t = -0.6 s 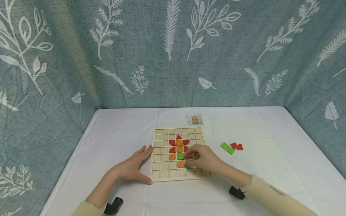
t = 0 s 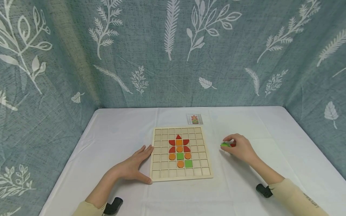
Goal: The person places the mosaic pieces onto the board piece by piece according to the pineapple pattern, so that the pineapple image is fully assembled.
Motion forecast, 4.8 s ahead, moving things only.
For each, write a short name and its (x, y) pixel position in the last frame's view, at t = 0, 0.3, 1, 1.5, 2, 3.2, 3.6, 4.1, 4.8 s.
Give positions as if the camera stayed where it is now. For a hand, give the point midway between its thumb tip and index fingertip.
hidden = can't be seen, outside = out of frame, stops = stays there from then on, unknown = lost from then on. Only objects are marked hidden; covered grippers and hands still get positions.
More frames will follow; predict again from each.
green square tile: (225, 145) (225, 145) (222, 145) (209, 144) (189, 149) (173, 164) stops
right hand: (214, 143) (218, 145) (217, 146) (204, 144) (184, 150) (173, 159) (196, 147) (222, 143) (229, 146)

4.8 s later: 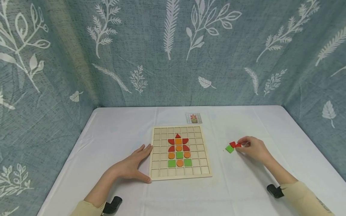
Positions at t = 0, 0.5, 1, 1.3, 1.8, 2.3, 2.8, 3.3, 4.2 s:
red quarter-circle tile: (238, 146) (239, 146) (240, 147) (241, 146) (242, 146) (242, 147) (239, 147) (239, 147) (201, 157)
right hand: (228, 145) (229, 144) (229, 145) (229, 145) (232, 147) (232, 147) (228, 146) (231, 147) (195, 157)

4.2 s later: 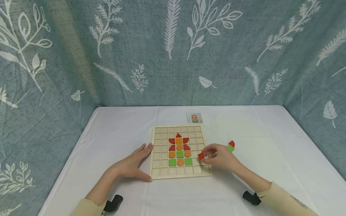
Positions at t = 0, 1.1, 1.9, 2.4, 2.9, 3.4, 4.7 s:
red quarter-circle tile: (201, 156) (188, 170) stops
right hand: (195, 156) (183, 168) (178, 169) (181, 169) (180, 168) (180, 168) (217, 147)

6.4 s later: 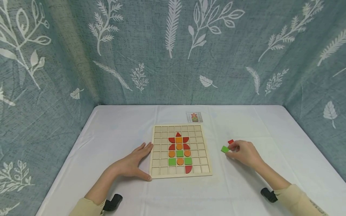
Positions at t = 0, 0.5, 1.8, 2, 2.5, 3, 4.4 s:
green square tile: (225, 149) (209, 151) (181, 170) stops
right hand: (219, 150) (204, 151) (177, 169) (177, 169) (190, 157) (223, 141) (220, 146)

